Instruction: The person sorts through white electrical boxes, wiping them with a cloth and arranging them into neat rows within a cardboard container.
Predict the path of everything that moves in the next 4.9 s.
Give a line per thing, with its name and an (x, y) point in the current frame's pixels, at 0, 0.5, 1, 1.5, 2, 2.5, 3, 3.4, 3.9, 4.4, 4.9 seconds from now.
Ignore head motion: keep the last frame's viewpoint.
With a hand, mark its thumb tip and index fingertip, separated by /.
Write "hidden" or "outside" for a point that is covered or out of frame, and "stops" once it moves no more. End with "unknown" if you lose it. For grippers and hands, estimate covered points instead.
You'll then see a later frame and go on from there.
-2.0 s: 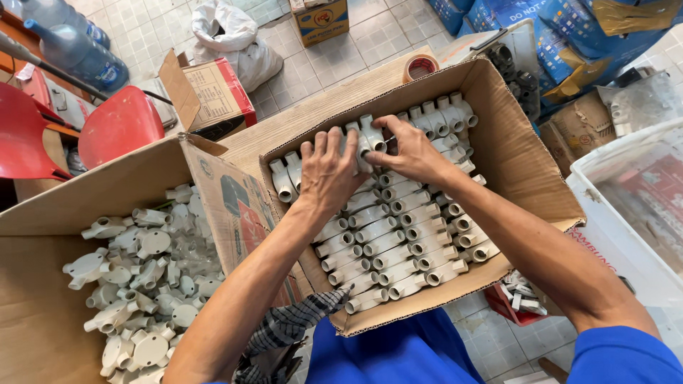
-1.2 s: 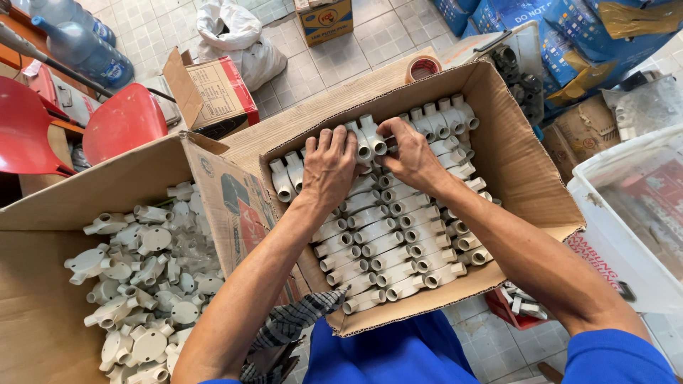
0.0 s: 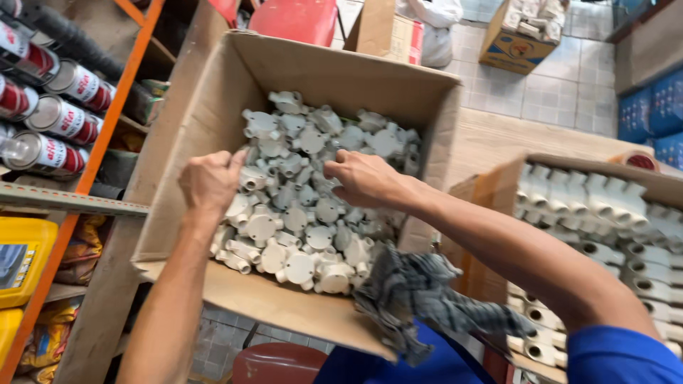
bunch of white junction boxes: hidden hidden (274, 149) (248, 144) (249, 144) (262, 146) (250, 135) (270, 138) (491, 204) (682, 304) outside
left hand: (245, 158)/(231, 177) (259, 179)/(262, 178) (272, 163)/(259, 143) (262, 148)/(229, 142) (260, 141)/(235, 136) (263, 141)/(250, 136) (252, 126)/(234, 132) (267, 130)/(256, 131) (469, 195)/(451, 165) outside/(639, 259) (672, 374)/outside
right hand: (338, 196)/(330, 179) (265, 138)/(257, 114) (283, 173)/(278, 142) (280, 183)/(279, 158) (290, 173)/(281, 168) (275, 127)/(273, 125) (275, 161)/(284, 148) (333, 138)/(333, 104) (524, 199)/(525, 182) outside outside

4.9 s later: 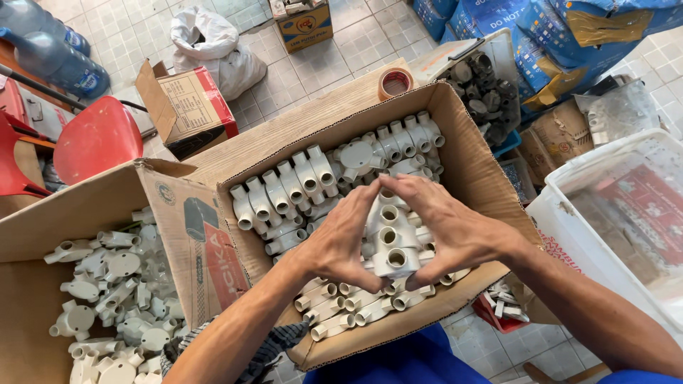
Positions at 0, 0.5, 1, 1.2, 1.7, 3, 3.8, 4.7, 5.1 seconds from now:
bunch of white junction boxes: (392, 235) (435, 189) (424, 157) (397, 140) (374, 133) (379, 136) (377, 141) stops
left hand: (386, 287)/(389, 186) (398, 211)/(401, 147) (356, 178)/(365, 167) (347, 175)/(352, 158) (352, 183)/(345, 133) (356, 181)/(347, 146) (312, 203)/(293, 180) outside/(90, 357) (114, 382)/(105, 350)
right hand: (414, 297)/(381, 183) (432, 239)/(445, 145) (403, 191)/(443, 124) (377, 170)/(418, 111) (344, 163)/(389, 115) (378, 152)/(396, 118) (389, 130)/(410, 107) (110, 354)/(93, 349) (108, 349)/(90, 346)

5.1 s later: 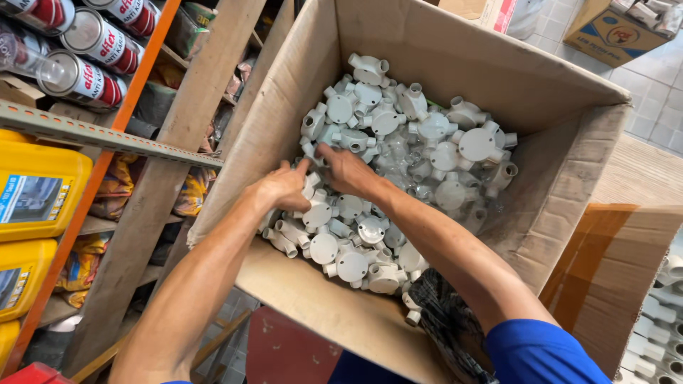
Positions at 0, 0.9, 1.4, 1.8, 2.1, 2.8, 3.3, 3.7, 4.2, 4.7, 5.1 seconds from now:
bunch of white junction boxes: hidden (309, 210) (365, 193) (476, 220) outside outside outside outside outside outside outside
round white junction box: (309, 183) (294, 169) (323, 171) (464, 187) outside outside outside outside outside outside outside
left hand: (308, 210)/(306, 172) (301, 164)/(302, 155) (312, 177)/(334, 150) (469, 296)/(453, 148) (652, 359)/outside outside outside outside outside outside outside
right hand: (325, 181)/(317, 164) (315, 228)/(313, 195) (380, 223)/(366, 166) (496, 261)/(507, 185) outside outside outside outside outside outside outside

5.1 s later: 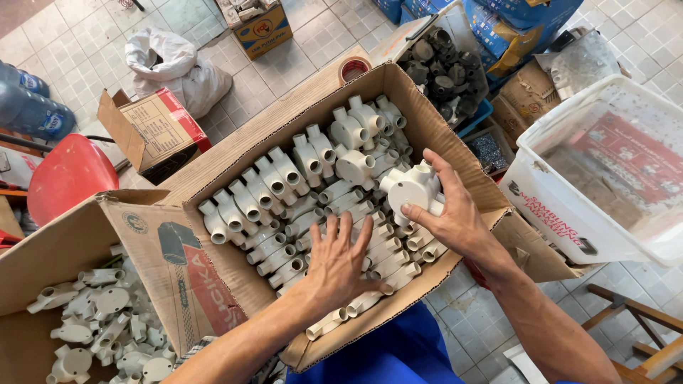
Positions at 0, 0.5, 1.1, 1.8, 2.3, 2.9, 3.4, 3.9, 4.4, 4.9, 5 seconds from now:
bunch of white junction boxes: (412, 191) (419, 185) (414, 189) (421, 157) (378, 114) (379, 108) (378, 104) (376, 108) (381, 108) stops
round white junction box: (353, 253) (342, 257) (342, 257) (342, 257) (342, 257) (342, 257) (342, 257) (342, 257) (342, 257) (352, 261) (378, 218)
left hand: (383, 289)/(369, 224) (360, 163)/(357, 153) (340, 133)/(323, 124) (366, 153)/(376, 122) (354, 159)/(362, 123) (379, 143)/(371, 111) (380, 147)/(368, 113) (372, 144)/(371, 114) (382, 142)/(391, 108) (381, 143)/(404, 118) (383, 145)/(404, 119)
right hand: (402, 215)/(425, 155) (410, 205)/(443, 152) (403, 208)/(433, 155) (411, 179)/(442, 124) (376, 140)/(382, 82) (393, 141)/(388, 85) (395, 123)/(390, 91) (387, 123)/(379, 106) (393, 172)/(396, 169) (366, 279)/(344, 248) (390, 244)/(374, 206)

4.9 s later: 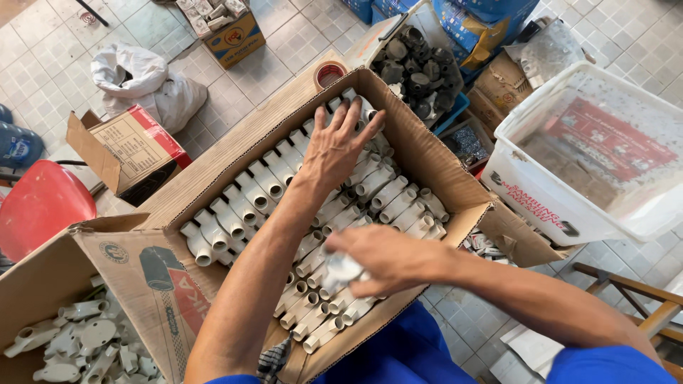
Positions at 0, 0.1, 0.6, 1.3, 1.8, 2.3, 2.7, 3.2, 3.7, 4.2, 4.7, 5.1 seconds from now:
round white junction box: (343, 268) (364, 223) (396, 105) (374, 94) (369, 96) (371, 97) (367, 102) stops
left hand: (361, 145)/(382, 119) (364, 147)/(381, 120) (371, 145)/(372, 114) (362, 142)/(366, 119) (363, 148)/(366, 120) (361, 141)/(352, 116) (365, 145)/(349, 120) (254, 249)/(239, 215) (251, 247)/(231, 231) (257, 239)/(229, 213) (238, 223)/(236, 206) (237, 224)/(233, 211)
right hand: (358, 285)/(333, 255) (379, 248)/(359, 211) (394, 120)/(407, 92) (388, 118)/(384, 102) (384, 107)/(376, 102) (391, 109)/(372, 101) (394, 117)/(372, 100) (359, 156)/(333, 136) (295, 204)/(269, 180) (264, 209)/(249, 199) (275, 209)/(247, 198) (363, 151)/(330, 128)

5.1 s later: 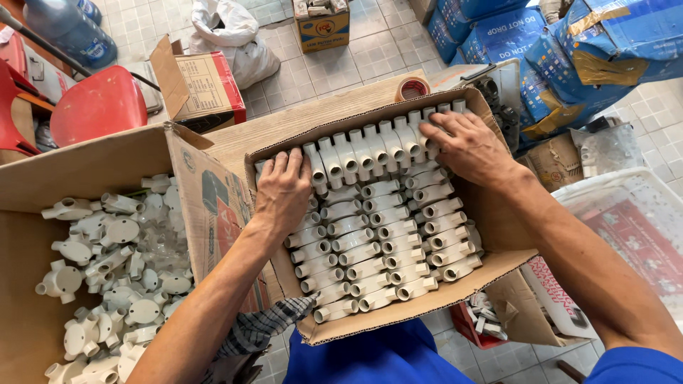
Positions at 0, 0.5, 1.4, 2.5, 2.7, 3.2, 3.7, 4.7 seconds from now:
gray checkered cloth: (261, 329) (261, 329) (224, 340) (257, 325) stops
bunch of white junction boxes: hidden hidden hidden (65, 322) (72, 338) (38, 341) (37, 325) (206, 228)
left hand: (303, 182)/(305, 169) (286, 225)/(279, 228) (226, 346)/(205, 360) (41, 331)/(52, 318) (43, 356)/(58, 348) (25, 341)/(25, 349) (16, 336)/(26, 335) (140, 232)/(159, 211)
right hand: (437, 163)/(421, 130) (337, 233)/(316, 214) (236, 338)/(257, 323) (64, 265)/(40, 246) (88, 258)/(66, 245) (105, 306)/(82, 308) (107, 315)/(80, 317) (221, 283)/(199, 183)

